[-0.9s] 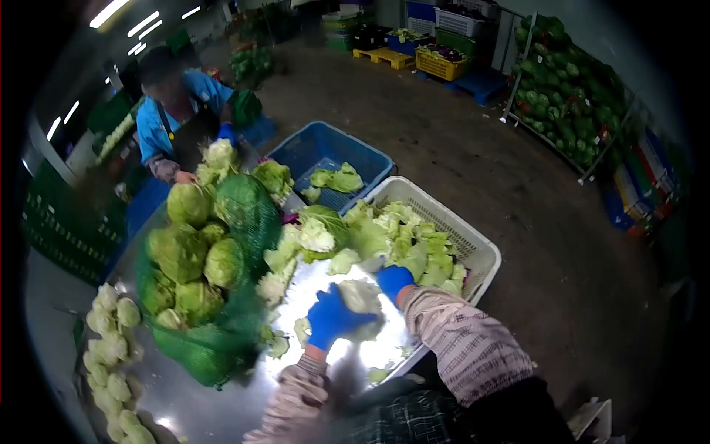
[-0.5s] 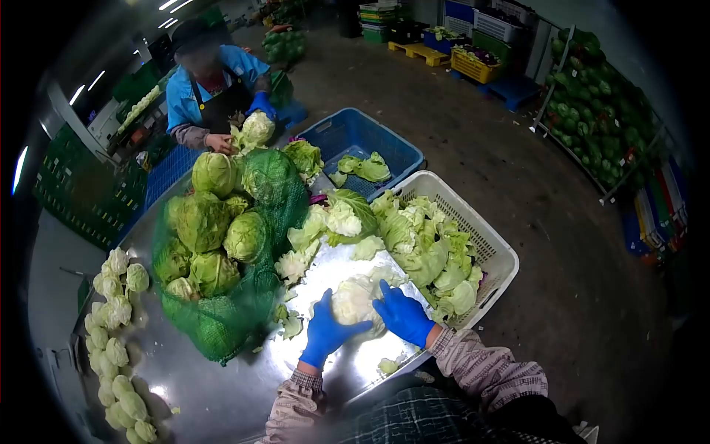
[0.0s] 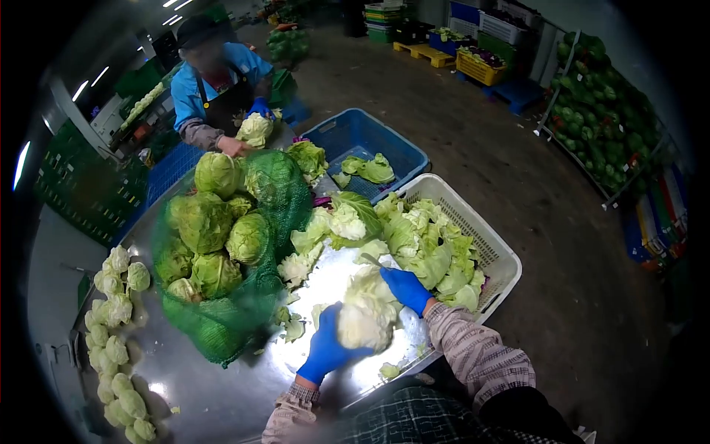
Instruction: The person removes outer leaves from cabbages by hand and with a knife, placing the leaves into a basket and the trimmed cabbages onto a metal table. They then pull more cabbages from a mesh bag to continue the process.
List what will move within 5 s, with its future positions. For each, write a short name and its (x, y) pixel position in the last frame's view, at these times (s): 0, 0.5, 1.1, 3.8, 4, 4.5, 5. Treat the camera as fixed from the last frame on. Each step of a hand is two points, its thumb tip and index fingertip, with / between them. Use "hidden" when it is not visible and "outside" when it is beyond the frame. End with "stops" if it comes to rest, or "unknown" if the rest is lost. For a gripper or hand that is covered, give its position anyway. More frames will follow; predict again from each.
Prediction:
pale white-green cabbage: (364, 323) (343, 358) (315, 341) (125, 372) stops
large green cabbage: (204, 222) (204, 222) (204, 222) (333, 320) (340, 325) (343, 312) (339, 298)
small knife: (373, 261) (357, 290) (338, 323) hidden (385, 311) (362, 309) (363, 287)
pale peeled cabbage leaves: (372, 284) (399, 235) (405, 228) hidden hidden hidden hidden
left hand: (370, 349)/(334, 304) (332, 365)/(305, 341) (277, 343)/(294, 329) (337, 342)/(294, 312) (334, 344)/(307, 319) (341, 318)/(312, 296) (334, 286)/(319, 276)
right hand: (381, 277)/(383, 275) (395, 276)/(402, 255) (346, 336)/(350, 324) (388, 322)/(380, 322) (388, 324)/(386, 305) (394, 323)/(380, 305) (383, 304)/(377, 295)

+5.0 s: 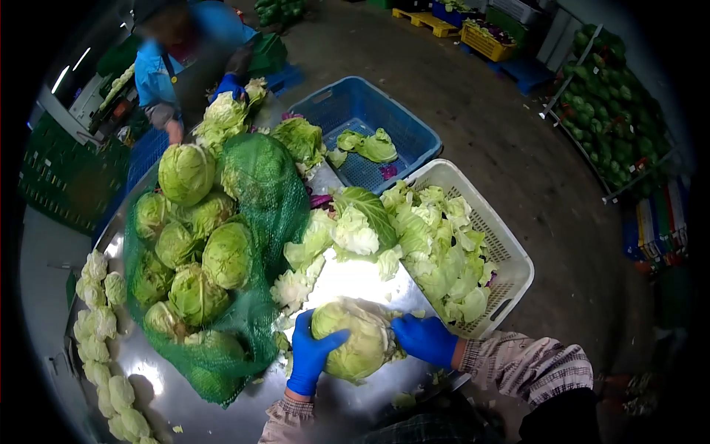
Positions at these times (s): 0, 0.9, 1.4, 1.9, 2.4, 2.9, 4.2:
large green cabbage: (352, 339) (383, 337) (391, 336) (387, 365) (392, 369) (402, 370) (414, 381)
small knife: (377, 316) (400, 314) (400, 330) (399, 346) (408, 292) hidden (413, 356)
light green outer cabbage leaves: hidden hidden hidden (386, 302) (394, 311) (448, 390) (448, 390)
left hand: (347, 332)/(326, 313) (378, 335)/(357, 304) (384, 328)/(367, 299) (386, 372)/(343, 339) (396, 378)/(342, 351) (401, 383)/(372, 328) (412, 389)/(386, 348)
right hand: (401, 338)/(394, 326) (414, 331)/(419, 306) (407, 288)/(409, 281) (412, 363)/(420, 331) (412, 311)/(419, 310) (423, 351)/(425, 330) (423, 372)/(435, 351)

